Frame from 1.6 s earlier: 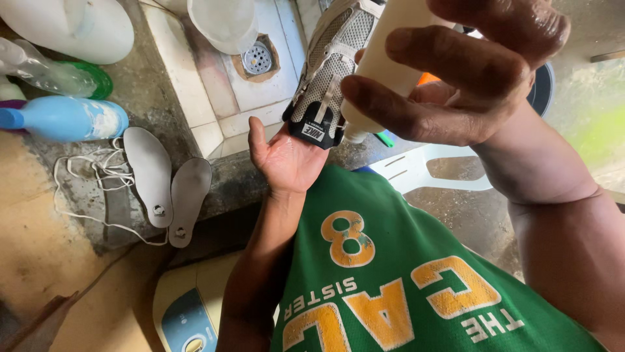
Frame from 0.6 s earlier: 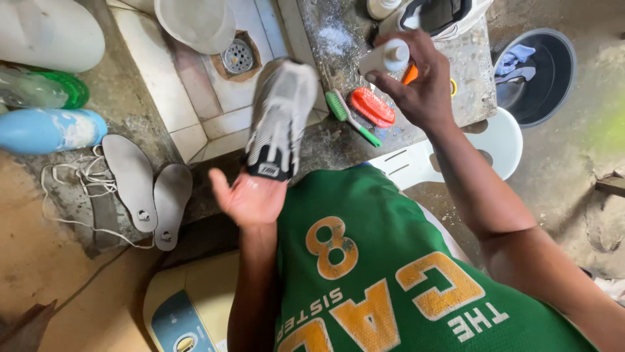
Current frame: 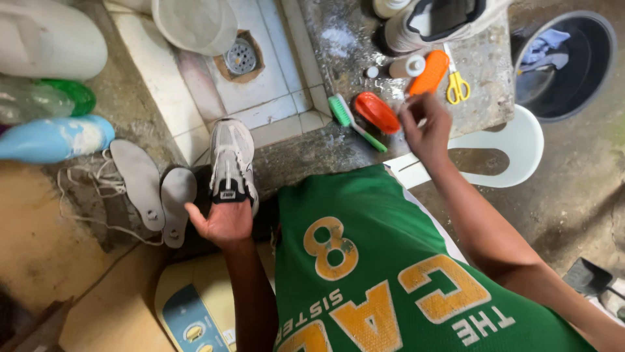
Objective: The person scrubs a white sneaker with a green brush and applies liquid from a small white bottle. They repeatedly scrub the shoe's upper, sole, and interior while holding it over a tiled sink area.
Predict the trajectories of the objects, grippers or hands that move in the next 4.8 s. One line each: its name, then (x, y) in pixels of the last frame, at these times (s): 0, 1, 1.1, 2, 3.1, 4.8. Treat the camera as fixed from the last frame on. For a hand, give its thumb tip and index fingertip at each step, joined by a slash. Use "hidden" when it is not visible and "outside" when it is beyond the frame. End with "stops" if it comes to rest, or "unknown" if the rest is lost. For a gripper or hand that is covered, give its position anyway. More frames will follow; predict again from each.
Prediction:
white Nike sneaker: (232, 164) (224, 160) (222, 160) (231, 143) (243, 147) (238, 144)
green and white brush: (355, 123) hidden hidden (209, 172) hidden hidden
left hand: (185, 205)/(222, 165) (180, 204)/(216, 164) (177, 203)/(216, 162) (182, 195)/(224, 157) (193, 179)/(234, 145) (190, 184)/(230, 143)

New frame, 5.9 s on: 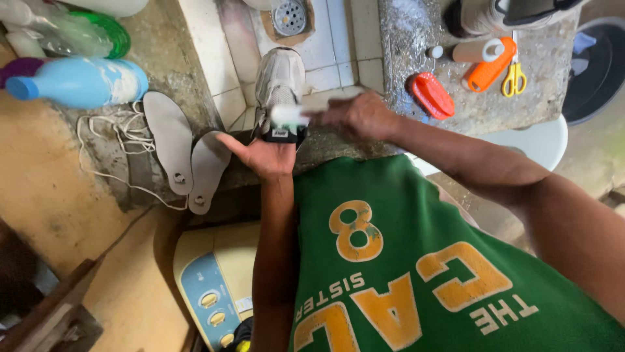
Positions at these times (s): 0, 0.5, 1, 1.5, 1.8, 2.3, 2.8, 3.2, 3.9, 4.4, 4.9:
white Nike sneaker: (280, 93) (279, 94) (270, 96) (262, 90) (260, 80) (264, 92) (267, 117) (272, 112) (293, 119) (288, 151) (276, 146)
green and white brush: (298, 115) (285, 133) (281, 117) (278, 100) (284, 102) (280, 99) (262, 3) (283, 75) (301, 83) (328, 72) (305, 91)
left hand: (220, 134)/(265, 93) (219, 136)/(265, 95) (212, 138)/(261, 93) (203, 138)/(256, 88) (199, 136)/(256, 85) (203, 144)/(259, 101) (214, 141)/(258, 110) (216, 139)/(260, 104) (303, 122)/(290, 120) (307, 167)/(291, 153) (302, 161)/(288, 155)
right hand: (329, 123)/(303, 114) (320, 122)/(284, 122) (306, 17)/(291, 9) (311, 120)/(287, 107) (316, 114)/(289, 101) (323, 106)/(285, 88) (289, 9)/(292, 9) (308, 101)/(284, 78) (338, 108)/(323, 78) (344, 97)/(331, 68) (313, 126)/(309, 97)

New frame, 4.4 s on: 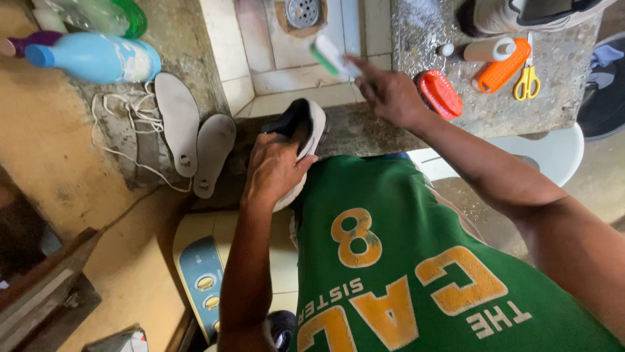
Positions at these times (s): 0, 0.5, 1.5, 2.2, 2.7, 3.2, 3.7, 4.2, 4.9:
white Nike sneaker: (295, 142) (283, 136) (313, 123) (320, 119) (305, 130) (297, 129) (300, 124) (299, 95) (289, 84)
small white bottle: (488, 50) (488, 50) hidden (522, 0) (431, 132) (285, 204) (270, 201) (358, 117) (410, 58)
green and white brush: (339, 61) (314, 80) (390, 92) (402, 85) stops
left hand: (314, 159)/(298, 144) (309, 153)/(295, 146) (325, 138)/(285, 107) (327, 135)/(289, 106) (304, 151)/(274, 124) (299, 144)/(267, 119) (304, 136)/(270, 110) (306, 76)/(272, 38) (284, 60)/(264, 27)
right hand: (355, 88)/(342, 57) (322, 117)/(319, 87) (396, 113)/(394, 94) (472, 8)/(497, 7) (388, 131)/(386, 107) (348, 142)/(325, 144) (356, 135)/(329, 141) (395, 63)/(364, 56) (366, 56)/(343, 45)

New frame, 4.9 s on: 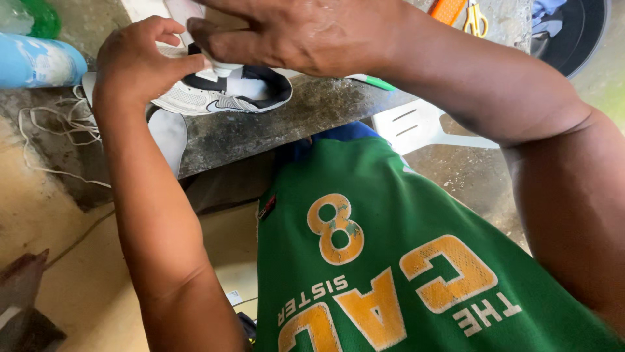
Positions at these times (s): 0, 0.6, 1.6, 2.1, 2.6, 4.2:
white Nike sneaker: (217, 90) (217, 92) (239, 122) (240, 122) (245, 119) (189, 137)
small white bottle: (225, 39) (201, 28) (307, 108) (308, 101) (402, 73) hidden
left hand: (203, 65)/(176, 32) (199, 69)/(178, 47) (248, 137)/(208, 110) (245, 134)/(207, 108) (249, 132)/(211, 103) (204, 145)/(154, 127)
right hand: (251, 47)/(219, 38) (214, 55)/(183, 40) (300, 127)/(284, 129) (314, 105)/(292, 94) (391, 84)/(407, 63) unknown

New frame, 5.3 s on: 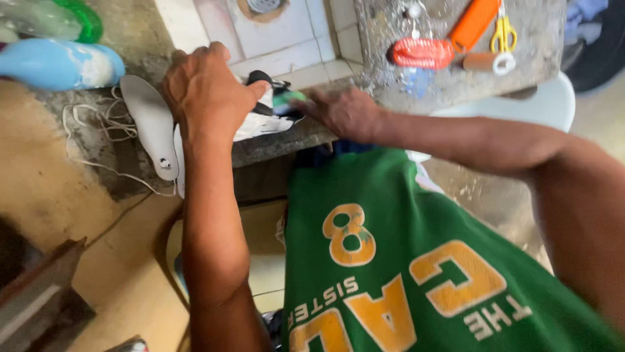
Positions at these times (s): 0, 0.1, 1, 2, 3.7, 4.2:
white Nike sneaker: (252, 110) (254, 106) (260, 120) (256, 118) (229, 121) (233, 118)
green and white brush: (291, 101) (289, 99) (275, 123) (297, 123) hidden (280, 106)
left hand: (263, 83)/(225, 53) (265, 84)/(226, 55) (269, 97)/(227, 70) (259, 127)/(232, 109) (221, 86)/(190, 81) (230, 82)/(199, 72)
right hand: (319, 115)/(281, 97) (320, 117)/(285, 98) (323, 132)/(291, 115) (319, 138)/(287, 126) (357, 33)/(323, 7) (301, 126)/(268, 111)

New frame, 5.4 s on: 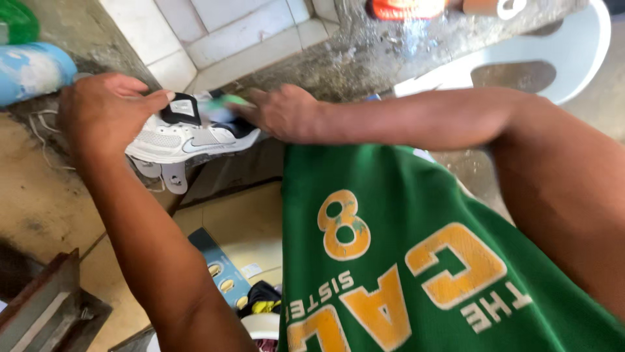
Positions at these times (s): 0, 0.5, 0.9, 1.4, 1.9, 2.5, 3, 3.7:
white Nike sneaker: (187, 129) (177, 131) (176, 128) (194, 134) (200, 158) (191, 151) (200, 151) (199, 142)
green and white brush: (228, 106) (218, 114) (221, 104) (244, 118) (250, 141) (230, 153) (259, 126) hidden
left hand: (168, 99)/(143, 89) (165, 99)/(129, 83) (168, 106)/(135, 96) (193, 128)/(159, 117) (194, 170)/(165, 165) (181, 165)/(157, 157) (200, 158)/(173, 151) (224, 143)/(182, 135)
right hand: (262, 121)/(224, 98) (267, 127)/(226, 116) (267, 118)/(221, 107) (283, 127)/(245, 105) (277, 151)/(251, 138) (266, 153)/(232, 148) (284, 137)/(261, 124) (263, 141)/(268, 139)

